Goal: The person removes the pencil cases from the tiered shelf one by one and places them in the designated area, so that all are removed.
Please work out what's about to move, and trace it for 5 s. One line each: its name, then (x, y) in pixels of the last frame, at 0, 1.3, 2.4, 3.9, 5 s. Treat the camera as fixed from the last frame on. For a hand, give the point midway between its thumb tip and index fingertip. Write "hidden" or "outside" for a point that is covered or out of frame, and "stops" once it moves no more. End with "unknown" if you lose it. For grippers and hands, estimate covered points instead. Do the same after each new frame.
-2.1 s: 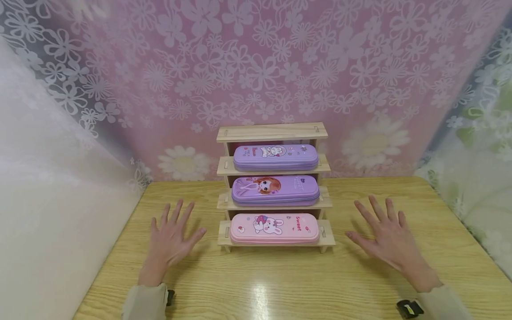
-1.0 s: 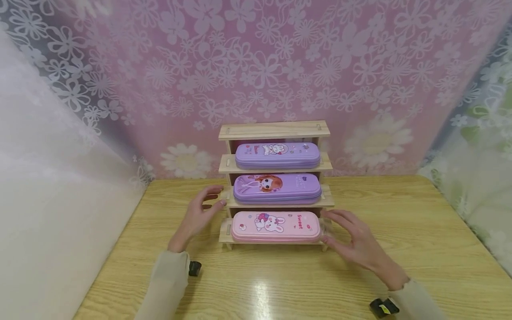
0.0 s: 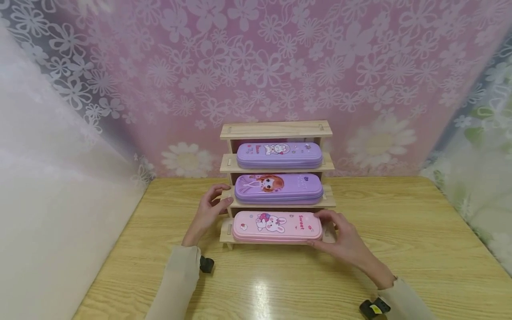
pink bunny pencil case: (278, 227) (307, 225) (347, 225) (396, 220) (368, 199)
right hand: (317, 228) (343, 225) (385, 227) (436, 231) (390, 210)

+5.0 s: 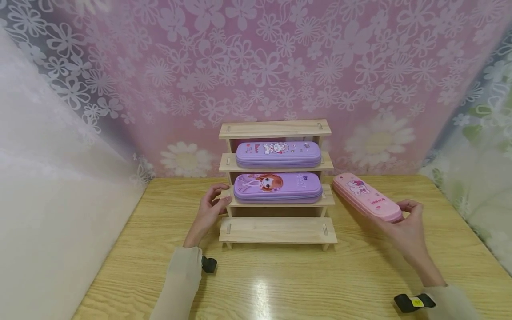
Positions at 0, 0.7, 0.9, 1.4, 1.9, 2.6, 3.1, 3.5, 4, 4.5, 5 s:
pink bunny pencil case: (366, 198) (353, 205) (353, 206) (351, 204) (350, 196) stops
purple pencil case with cartoon girl: (278, 187) (278, 187) (278, 187) (278, 187) (278, 187) (278, 187) (278, 187) (278, 187) (279, 189) (280, 191) (287, 194)
right hand: (389, 209) (372, 221) (369, 224) (368, 223) (364, 210) (341, 197) (324, 190) (317, 186) (315, 192) (317, 196) (319, 199)

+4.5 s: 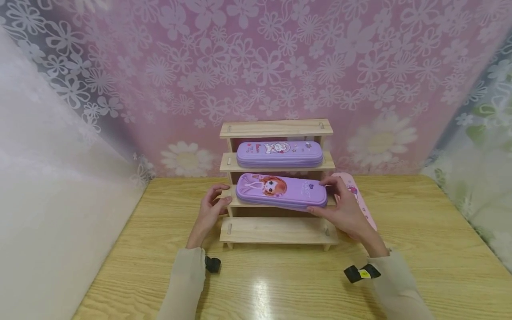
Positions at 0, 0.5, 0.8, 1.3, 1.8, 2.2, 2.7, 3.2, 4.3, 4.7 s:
purple pencil case with cartoon girl: (282, 191) (289, 194) (297, 195) (311, 199) (324, 201) (340, 199) (358, 199) (373, 200) (401, 201) (406, 202)
right hand: (319, 196) (321, 199) (329, 202) (345, 208) (359, 212) (377, 211) (396, 213) (412, 216) (437, 216) (435, 215)

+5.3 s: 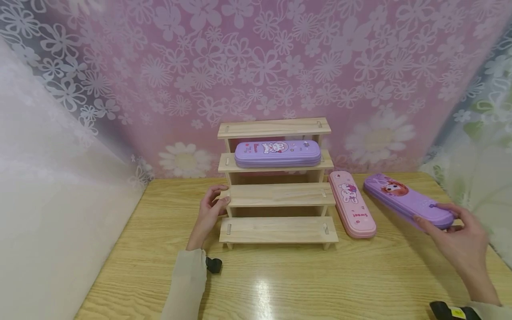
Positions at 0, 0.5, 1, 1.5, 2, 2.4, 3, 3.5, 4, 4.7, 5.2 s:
purple pencil case with cartoon girl: (406, 202) (401, 200) (394, 201) stops
right hand: (433, 211) (425, 215) (418, 217) (416, 217) (409, 203) (390, 192) (360, 179) (342, 165) (328, 157) (317, 152) (315, 157)

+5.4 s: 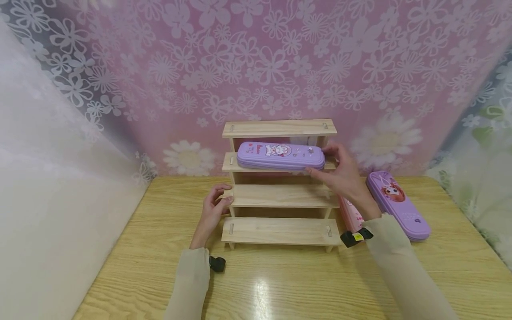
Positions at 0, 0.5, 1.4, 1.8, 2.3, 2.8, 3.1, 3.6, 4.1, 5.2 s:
lavender bunny pencil case: (281, 156) (285, 159) (299, 168) (310, 173) (326, 178) (345, 180) (361, 179) (395, 179) (415, 192) (451, 208)
right hand: (320, 161) (321, 167) (330, 181) (342, 186) (358, 194) (377, 198) (393, 199) (426, 202) (446, 212) (474, 216)

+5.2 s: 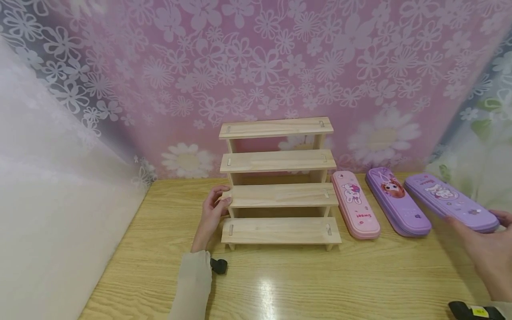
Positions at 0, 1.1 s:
lavender bunny pencil case: (450, 203) (436, 199)
right hand: (475, 211) (465, 220)

